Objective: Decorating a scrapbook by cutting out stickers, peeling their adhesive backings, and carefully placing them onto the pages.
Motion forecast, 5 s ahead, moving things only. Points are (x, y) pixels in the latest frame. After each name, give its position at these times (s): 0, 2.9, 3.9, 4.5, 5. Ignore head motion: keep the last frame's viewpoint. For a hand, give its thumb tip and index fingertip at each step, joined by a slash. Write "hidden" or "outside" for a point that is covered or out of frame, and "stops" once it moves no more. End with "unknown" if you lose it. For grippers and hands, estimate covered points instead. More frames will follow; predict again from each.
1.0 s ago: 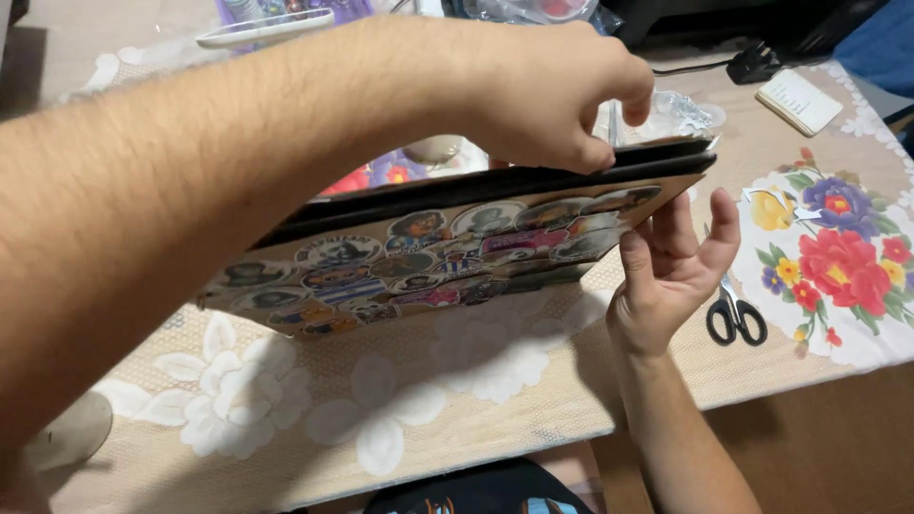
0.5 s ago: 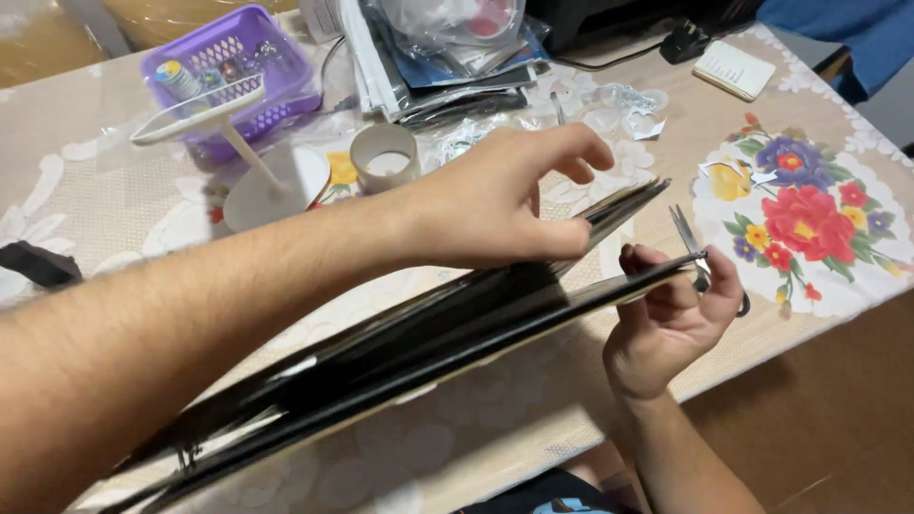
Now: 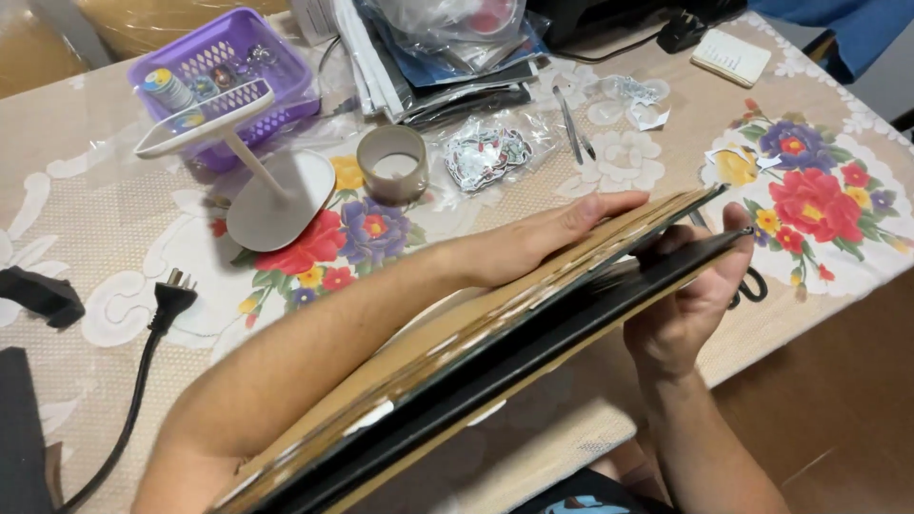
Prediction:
ring-bound kraft scrapbook with stickers: (478, 350) (228, 466) (228, 466) (239, 442) (256, 432)
left hand: (596, 206)/(645, 197) outside outside unknown
right hand: (662, 271)/(727, 214) (397, 277)/(394, 211) outside (238, 385)/(294, 317) (272, 380)/(328, 315)

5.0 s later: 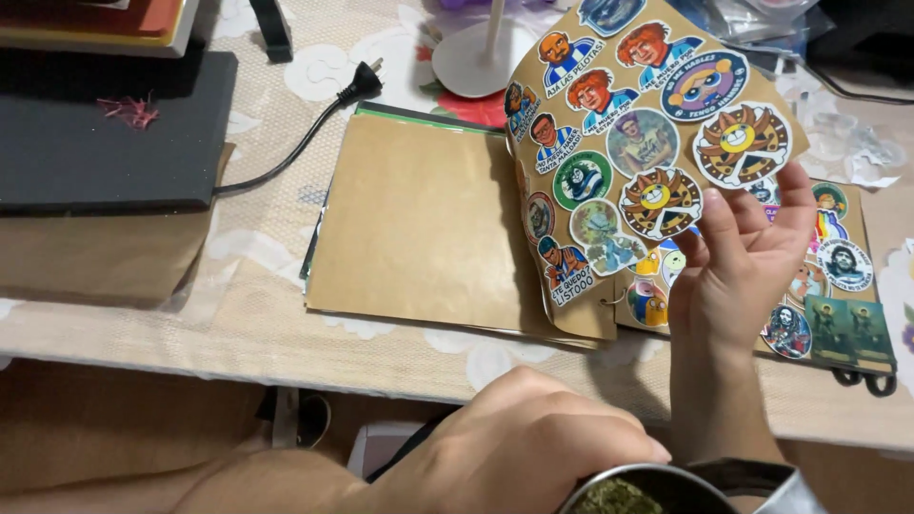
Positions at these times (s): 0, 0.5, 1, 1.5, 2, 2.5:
metal mate cup with straw: (650, 494) (632, 499) (631, 463) (287, 336) (213, 260) (214, 255)
left hand: (609, 500)/(652, 460) outside/(634, 457) (601, 492)/(617, 414) (330, 395)/(249, 280) (254, 282)/(173, 235) (376, 336)/(354, 308)
right hand: (710, 194)/(785, 170) (860, 237)/(873, 210) (898, 363)/(900, 335) (801, 312)/(863, 308) (412, 316)/(400, 261) (511, 209)/(543, 162)

